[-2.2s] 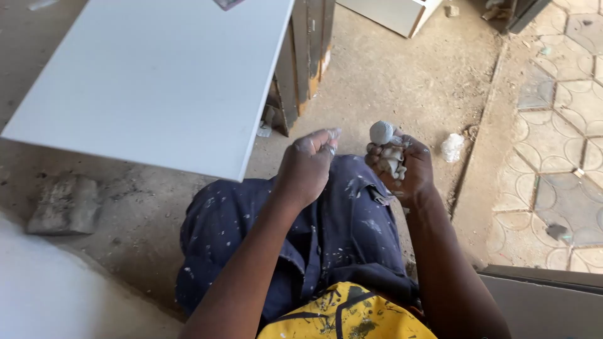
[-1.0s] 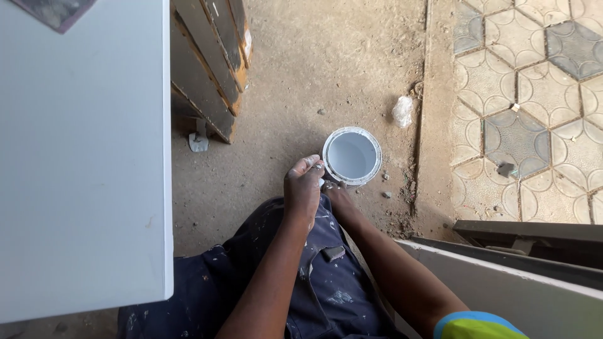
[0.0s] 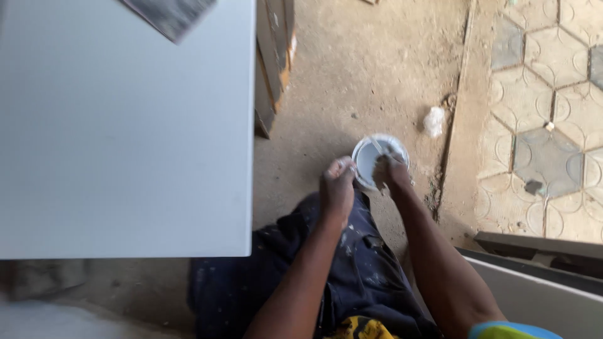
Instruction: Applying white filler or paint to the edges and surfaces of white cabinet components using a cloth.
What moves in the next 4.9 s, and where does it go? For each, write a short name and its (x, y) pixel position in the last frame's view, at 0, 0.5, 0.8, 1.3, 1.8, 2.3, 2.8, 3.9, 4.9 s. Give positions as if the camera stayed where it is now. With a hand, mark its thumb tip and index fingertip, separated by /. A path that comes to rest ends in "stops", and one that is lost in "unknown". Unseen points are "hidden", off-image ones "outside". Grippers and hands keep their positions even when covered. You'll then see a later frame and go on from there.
paint-soaked white cloth: (383, 168) (499, 154) hidden hidden hidden hidden hidden outside (143, 296)
purple and white paint bucket: (380, 162) (552, 86) hidden hidden hidden hidden hidden outside (175, 305)
left hand: (355, 168)/(358, 161) (407, 160)/(378, 169) unknown
right hand: (385, 152)/(380, 156) (491, 100)/(461, 125) unknown

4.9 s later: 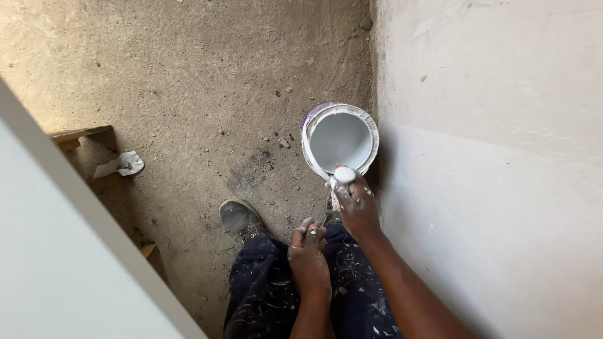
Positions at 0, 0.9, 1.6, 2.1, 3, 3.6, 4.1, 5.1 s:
paint-soaked white cloth: (340, 184) (335, 137) (339, 125) (332, 137) (331, 155) (332, 156) (340, 165) (347, 172)
left hand: (313, 227)/(316, 219) (321, 214)/(324, 207) (320, 214)/(323, 208) (315, 210)/(319, 206) (316, 209)/(320, 206) (315, 209)/(320, 205) (315, 207)/(321, 204) (339, 230)/(348, 233)
right hand: (336, 185)/(336, 170) (337, 141)/(340, 129) (337, 133)/(343, 135) (338, 128)/(334, 135) (328, 139)/(328, 142) (329, 141)/(329, 143) (343, 156)/(329, 157) (344, 151)/(330, 153)

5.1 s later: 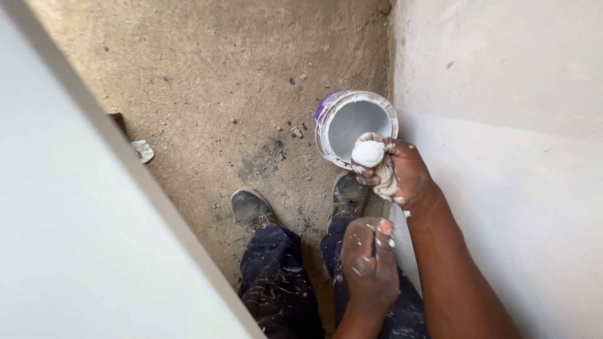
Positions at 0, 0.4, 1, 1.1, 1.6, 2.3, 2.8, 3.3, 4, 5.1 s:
paint-soaked white cloth: (377, 166) (330, 202) (163, 108) (158, 110) (169, 200) outside (182, 188) outside outside outside
left hand: (380, 226)/(387, 229) outside/(376, 338) outside outside outside outside outside outside (102, 260)/outside (103, 258)/outside
right hand: (374, 144)/(360, 146) (333, 183)/(310, 162) (155, 92)/(161, 85) (149, 108)/(159, 92) (194, 190)/(183, 169) outside (194, 202)/(184, 184) outside outside outside

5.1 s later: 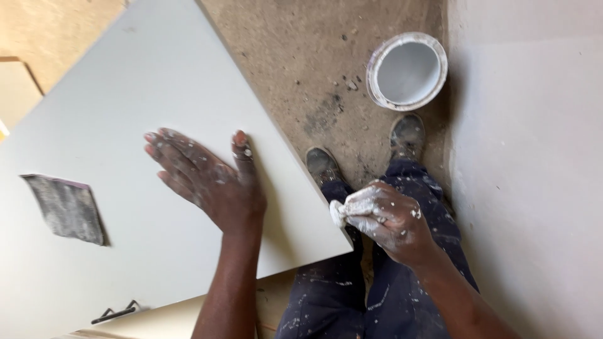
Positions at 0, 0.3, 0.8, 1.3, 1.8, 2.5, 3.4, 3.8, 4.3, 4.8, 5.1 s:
paint-soaked white cloth: (341, 213) (299, 143) outside (334, 8) (445, 105) (439, 109) (421, 227) (399, 307) (428, 316) (407, 277) (408, 286)
purple and white paint bucket: (407, 72) (407, 72) (407, 72) (407, 72) (407, 72) (409, 68) (387, 173) (389, 250) (424, 274) (430, 233) (433, 247)
left hand: (238, 135)/(162, 135) (241, 135)/(163, 132) (244, 130)/(162, 127) (246, 134)/(186, 108) (439, 152)/(410, 139) (417, 169)/(402, 162) (396, 291)/(394, 264) (348, 326)/(350, 302) (365, 336)/(361, 315) outside/(375, 324) outside/(377, 325)
right hand: (349, 216)/(346, 213) (310, 145)/(305, 139) outside outside (450, 92)/(449, 97) (455, 96)/(446, 81) (438, 212)/(414, 200) (413, 300)/(398, 281) (442, 315)/(439, 299) (413, 276)/(417, 268) (420, 280)/(416, 268)

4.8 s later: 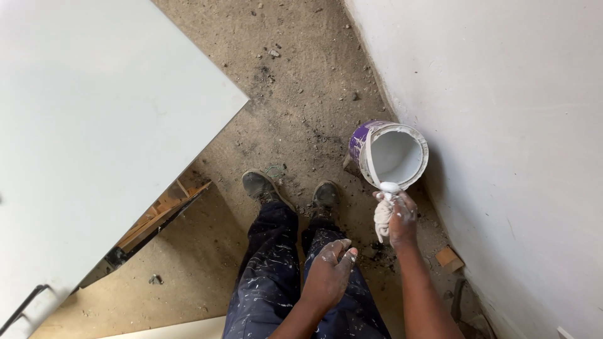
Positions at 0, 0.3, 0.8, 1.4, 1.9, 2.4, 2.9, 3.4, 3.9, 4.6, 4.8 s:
paint-soaked white cloth: (384, 210) (381, 205) (358, 223) (281, 247) (279, 237) (284, 202) (306, 186) (297, 191) (282, 211) (305, 185) (298, 191)
purple and white paint bucket: (390, 155) (391, 156) (342, 187) (265, 215) (284, 202) (292, 199) stops
left hand: (355, 250)/(348, 241) (356, 249)/(351, 241) (304, 251)/(308, 243) (200, 284)/(211, 279) (238, 261)/(246, 262) (254, 242)/(263, 243) stops
right hand: (390, 206)/(392, 197) (389, 192)/(383, 186) (367, 210)/(367, 199) (287, 237)/(283, 234) (286, 228)/(286, 226) (286, 204)/(286, 201) (305, 193)/(309, 191) (300, 191)/(301, 199) (283, 206)/(285, 202) (302, 190)/(306, 192) (299, 192)/(297, 195)

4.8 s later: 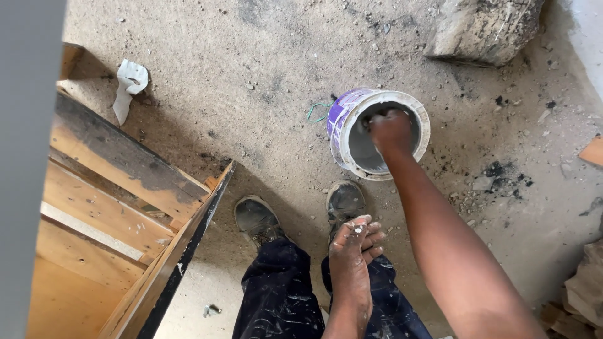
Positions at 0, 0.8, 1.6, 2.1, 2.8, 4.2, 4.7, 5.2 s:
paint-soaked white cloth: (373, 121) (368, 161) (375, 126) (371, 120) (377, 164) (371, 159) (363, 151) (392, 162)
right hand: (378, 122)/(374, 128) (365, 147)/(366, 144) (372, 127)/(387, 111) (374, 126)/(380, 129) (376, 156)/(373, 148) (362, 135)/(382, 130) (363, 136)/(364, 145) (385, 140)/(378, 150)

